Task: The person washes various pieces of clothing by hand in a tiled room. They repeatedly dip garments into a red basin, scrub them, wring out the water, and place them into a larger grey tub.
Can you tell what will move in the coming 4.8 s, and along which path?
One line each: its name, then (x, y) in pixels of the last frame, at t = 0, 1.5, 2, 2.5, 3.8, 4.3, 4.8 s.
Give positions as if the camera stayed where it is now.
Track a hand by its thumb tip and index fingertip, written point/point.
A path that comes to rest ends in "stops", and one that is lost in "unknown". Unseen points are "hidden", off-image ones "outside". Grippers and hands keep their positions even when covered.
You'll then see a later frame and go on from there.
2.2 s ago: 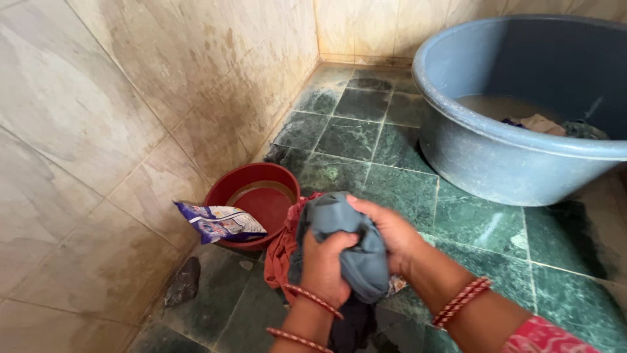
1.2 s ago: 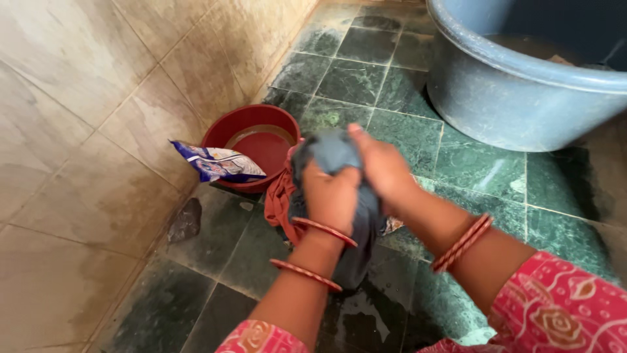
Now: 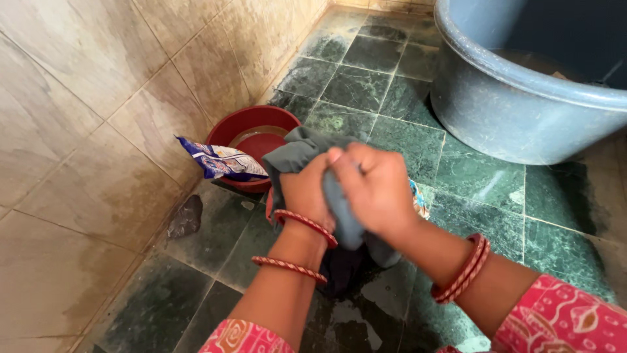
blue-grey garment: (328, 186) (359, 189) (384, 144) (351, 189) (329, 221) (324, 206) (361, 192)
left hand: (335, 157)/(330, 153) (350, 161)/(344, 133) (350, 162)/(338, 148) (327, 150)/(324, 156) (288, 152)/(315, 142) (307, 150)/(306, 141) (359, 173)/(354, 148)
right hand: (338, 156)/(345, 178) (372, 132)/(355, 153) (392, 125)/(408, 94) (356, 136)/(356, 160) (351, 219)/(347, 195) (344, 207)/(343, 198) (364, 123)/(352, 125)

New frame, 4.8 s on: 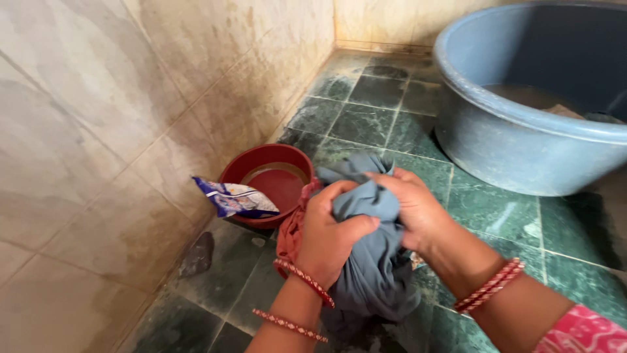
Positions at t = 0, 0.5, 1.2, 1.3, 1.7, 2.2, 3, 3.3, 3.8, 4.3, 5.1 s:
blue-grey garment: (372, 235) (323, 209) (322, 193) (319, 197) (349, 209) (352, 184) (394, 145) (536, 65) (574, 115) stops
left hand: (371, 218)/(365, 194) (320, 191)/(322, 174) (279, 178)/(311, 160) (271, 170)/(309, 155) (316, 194)/(358, 213) (299, 190)/(326, 174) (364, 181)/(363, 176) (400, 203)/(394, 174) (372, 200)/(374, 184) (320, 187)/(328, 178) (284, 206)/(292, 202)
right hand: (373, 170)/(362, 170) (357, 224)/(345, 184) (358, 244)/(353, 195) (356, 229)/(356, 188) (362, 196)/(366, 174) (388, 167)/(373, 152) (428, 165)/(408, 162) outside/(569, 27) (506, 100)/(500, 91) (367, 211)/(363, 201) (318, 232)/(313, 213)

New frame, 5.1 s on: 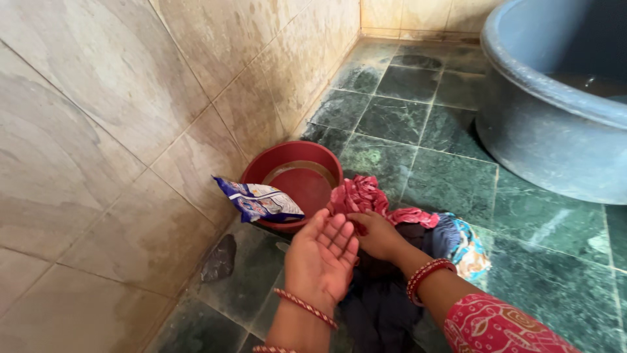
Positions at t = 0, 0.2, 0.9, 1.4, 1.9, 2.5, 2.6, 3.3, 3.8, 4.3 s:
pink patterned garment: (362, 199) (359, 197) (338, 202) (352, 213) (395, 266) (386, 250) (401, 234) (389, 253) (416, 249) (398, 275)
left hand: (319, 215)/(327, 211) (319, 219)/(326, 216) (310, 214)/(325, 217) (347, 228)/(350, 212) (366, 199)/(364, 205) (325, 201)/(337, 189) (338, 209)/(359, 203) (370, 230)/(370, 233) (375, 212)/(391, 203) (373, 216)/(373, 213)
right hand: (351, 238)/(345, 217) (352, 236)/(346, 217) (341, 196)/(339, 205) (351, 291)/(365, 306) (401, 247)/(381, 234) (406, 191)/(408, 181) (395, 194)/(400, 172) (380, 258)/(395, 275) (408, 199)/(387, 198) (386, 228)/(407, 238)

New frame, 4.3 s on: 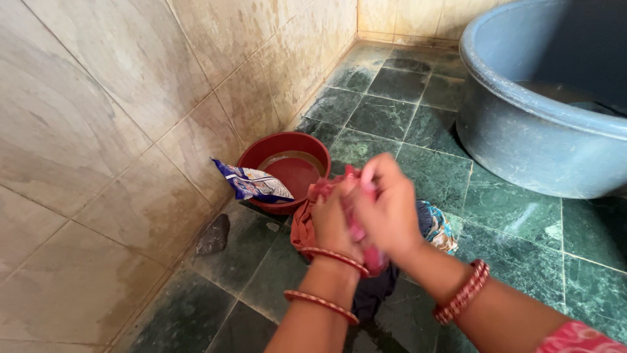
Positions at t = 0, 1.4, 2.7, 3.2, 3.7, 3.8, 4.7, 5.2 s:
pink patterned garment: (357, 216) (388, 227) (353, 217) (367, 204) (336, 217) (347, 209) (462, 95) (567, 105)
left hand: (346, 184)/(347, 182) (338, 196)/(342, 194) (348, 189)/(350, 180) (349, 187)/(355, 180) (318, 173)/(322, 167) (325, 172)/(330, 167) (408, 182)/(409, 150) (432, 195)/(434, 173)
right hand: (353, 188)/(369, 195) (348, 188)/(359, 189) (361, 165)/(367, 186) (372, 143)/(347, 156) (330, 237)/(326, 173) (335, 235)/(332, 169) (469, 92)/(462, 81) (616, 26)/(580, 37)

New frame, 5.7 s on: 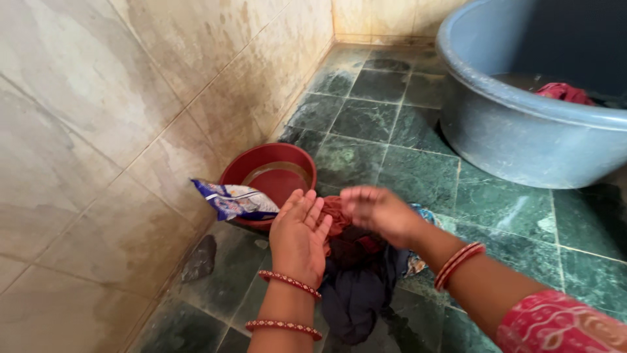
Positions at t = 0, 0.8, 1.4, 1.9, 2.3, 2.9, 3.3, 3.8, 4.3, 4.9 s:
dark garment with red trim: (355, 247) (355, 247) (356, 240) (295, 249) (265, 242) (326, 243) (347, 234) (325, 265) (347, 253) (325, 240)
left hand: (304, 202)/(304, 190) (295, 220)/(299, 208) (301, 223)/(306, 211) (278, 221)/(301, 228) (293, 211)/(301, 205) (327, 207)/(328, 209) (322, 196)/(323, 203) (331, 212)/(340, 220) (333, 211)/(330, 221) (313, 190)/(339, 199)
right hand: (352, 208)/(343, 198) (366, 273)/(364, 273) (384, 285)/(375, 268) (328, 194)/(335, 201) (291, 216)/(308, 198) (338, 203)/(337, 211) (350, 185)/(344, 178) (323, 208)/(341, 222) (339, 184)/(346, 202) (325, 216)/(341, 222)

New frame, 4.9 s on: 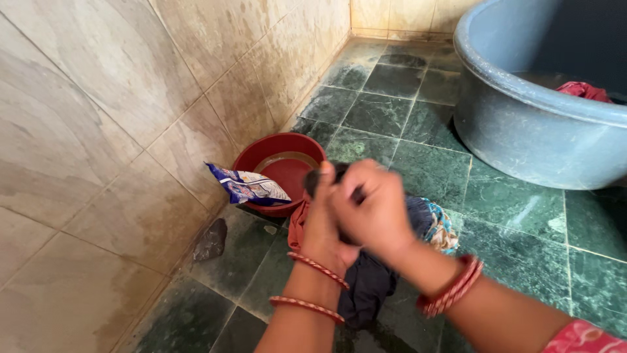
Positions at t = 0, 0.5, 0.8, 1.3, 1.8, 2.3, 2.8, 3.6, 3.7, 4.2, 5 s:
dark garment with red trim: (338, 191) (342, 208) (338, 188) (338, 200) (346, 201) (361, 172) outside hidden hidden hidden hidden
left hand: (323, 170)/(347, 181) (329, 190)/(327, 184) (311, 170)/(320, 166) (321, 182)/(326, 184) (331, 183)/(335, 189) (317, 168)/(324, 153) (355, 190)/(351, 174) (298, 193)/(307, 187) (292, 196)/(303, 189) (280, 206)/(291, 202) (283, 209)/(292, 202)
right hand: (334, 193)/(349, 200) (347, 176)/(340, 189) (333, 183)/(334, 162) (330, 193)/(335, 188) (343, 184)/(342, 191) (376, 160)/(368, 158) outside (338, 207)/(331, 203) (330, 227)/(324, 223) (311, 275)/(308, 263) (311, 215)/(303, 214)

